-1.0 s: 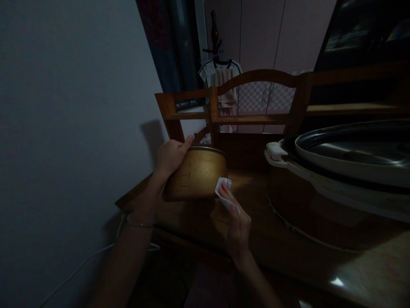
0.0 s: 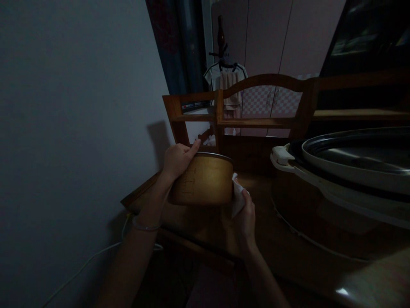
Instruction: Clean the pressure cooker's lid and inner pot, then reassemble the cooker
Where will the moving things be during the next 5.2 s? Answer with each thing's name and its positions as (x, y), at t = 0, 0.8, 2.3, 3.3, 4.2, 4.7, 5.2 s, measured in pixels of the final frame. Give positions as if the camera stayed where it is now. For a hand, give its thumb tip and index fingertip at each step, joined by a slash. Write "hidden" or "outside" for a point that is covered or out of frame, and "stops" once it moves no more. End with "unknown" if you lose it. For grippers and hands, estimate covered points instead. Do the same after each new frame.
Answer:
gold inner pot: (202, 179) (199, 180) (198, 177) (201, 187) stops
white paper towel: (228, 188) (225, 179) (213, 193) (231, 177) (216, 185) (236, 184) hidden
left hand: (200, 142)/(186, 161) (197, 141)/(185, 161) (189, 141)/(187, 162) (200, 146)/(193, 165) (200, 145)/(193, 165) (197, 144)/(190, 166) (193, 146)/(185, 169)

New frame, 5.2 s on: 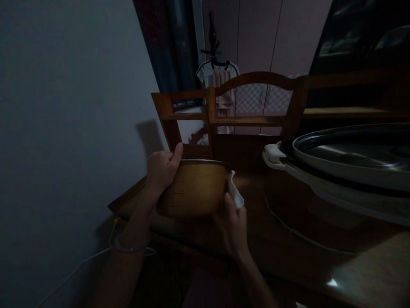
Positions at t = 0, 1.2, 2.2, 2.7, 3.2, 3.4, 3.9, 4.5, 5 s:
gold inner pot: (192, 187) (191, 189) (191, 188) (191, 194) (188, 196) (186, 193) (188, 197) stops
white paper towel: hidden (218, 190) (219, 194) (219, 196) (196, 216) (197, 214) (200, 213) (212, 209) (258, 245)
left hand: (183, 145)/(175, 170) (183, 146)/(174, 170) (183, 147)/(173, 170) (182, 150)/(172, 174) (177, 155)/(170, 179) (177, 154)/(171, 179) (177, 154)/(169, 179) (178, 154)/(170, 178) (169, 205)/(173, 217)

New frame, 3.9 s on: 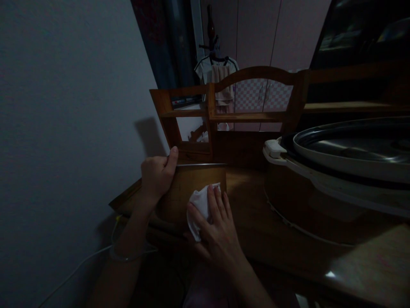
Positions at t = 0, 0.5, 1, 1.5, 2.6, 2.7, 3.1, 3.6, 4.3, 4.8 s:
white paper towel: (202, 209) (213, 204) (259, 239) (265, 239) (269, 243) (268, 239) (258, 236) (259, 215) (257, 231) (261, 233)
left hand: (177, 150)/(170, 175) (178, 150)/(171, 175) (170, 201)/(174, 213) (176, 200)/(177, 214) (248, 216)/(250, 218) (246, 215)/(248, 218) (245, 216)/(247, 219) (246, 225)/(252, 226) (241, 224)/(241, 214) (243, 220)/(249, 221)
right hand: (190, 233)/(187, 204) (214, 227)/(210, 202) (284, 226)/(259, 223) (275, 251)/(270, 234) (281, 230)/(270, 226) (280, 231)/(270, 229) (278, 229)/(275, 228) (281, 234)/(274, 231) (279, 246)/(272, 233) (283, 241)/(275, 227)

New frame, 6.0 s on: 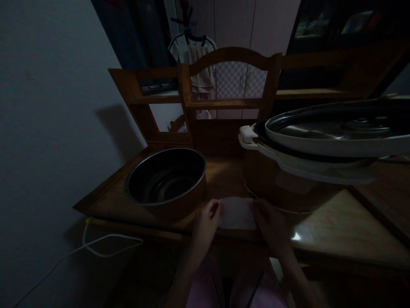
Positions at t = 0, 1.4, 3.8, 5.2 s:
left hand: (223, 204)/(224, 208) (221, 213)/(225, 217) (219, 210)/(222, 213) (229, 209)/(232, 213)
right hand: (253, 204)/(251, 204) (254, 205)/(251, 199) (255, 216)/(257, 216) (256, 216)/(258, 215)

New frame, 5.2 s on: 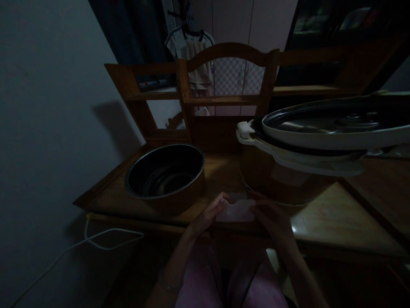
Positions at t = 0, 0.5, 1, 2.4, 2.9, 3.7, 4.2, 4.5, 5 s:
white paper towel: (236, 208) (236, 209) (234, 209) (234, 228) (236, 233) (236, 229) stops
left hand: (227, 202)/(230, 206) (232, 208)/(235, 205) (222, 212)/(224, 212) (214, 242)/(226, 241) (227, 258)/(234, 241) (238, 270)/(246, 247) (239, 271)/(248, 251) (238, 268)/(247, 249) (236, 258)/(244, 243)
right hand: (252, 208)/(254, 208) (255, 206)/(256, 201) (249, 210)/(251, 211) (267, 258)/(254, 249) (270, 261)/(260, 259) (272, 268)/(263, 261) (275, 279)/(265, 271) (270, 271)/(265, 246) (258, 250)/(247, 241)

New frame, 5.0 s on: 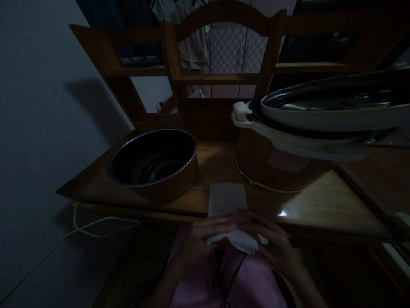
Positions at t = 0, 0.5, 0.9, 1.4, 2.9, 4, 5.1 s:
white paper towel: (229, 215) (231, 200) (230, 198) (228, 198) (228, 197) (228, 197) (227, 193)
left hand: (229, 242)/(237, 228) (215, 209)/(221, 206) (215, 189)/(215, 195) (213, 187)/(213, 195) (209, 188)/(209, 190) (219, 214)/(221, 207) (220, 218)/(225, 207)
right hand: (251, 234)/(240, 226) (249, 204)/(253, 218) (244, 189)/(243, 194) (244, 187)/(243, 193) (244, 189)/(246, 190) (247, 222)/(236, 211) (234, 218)/(221, 207)

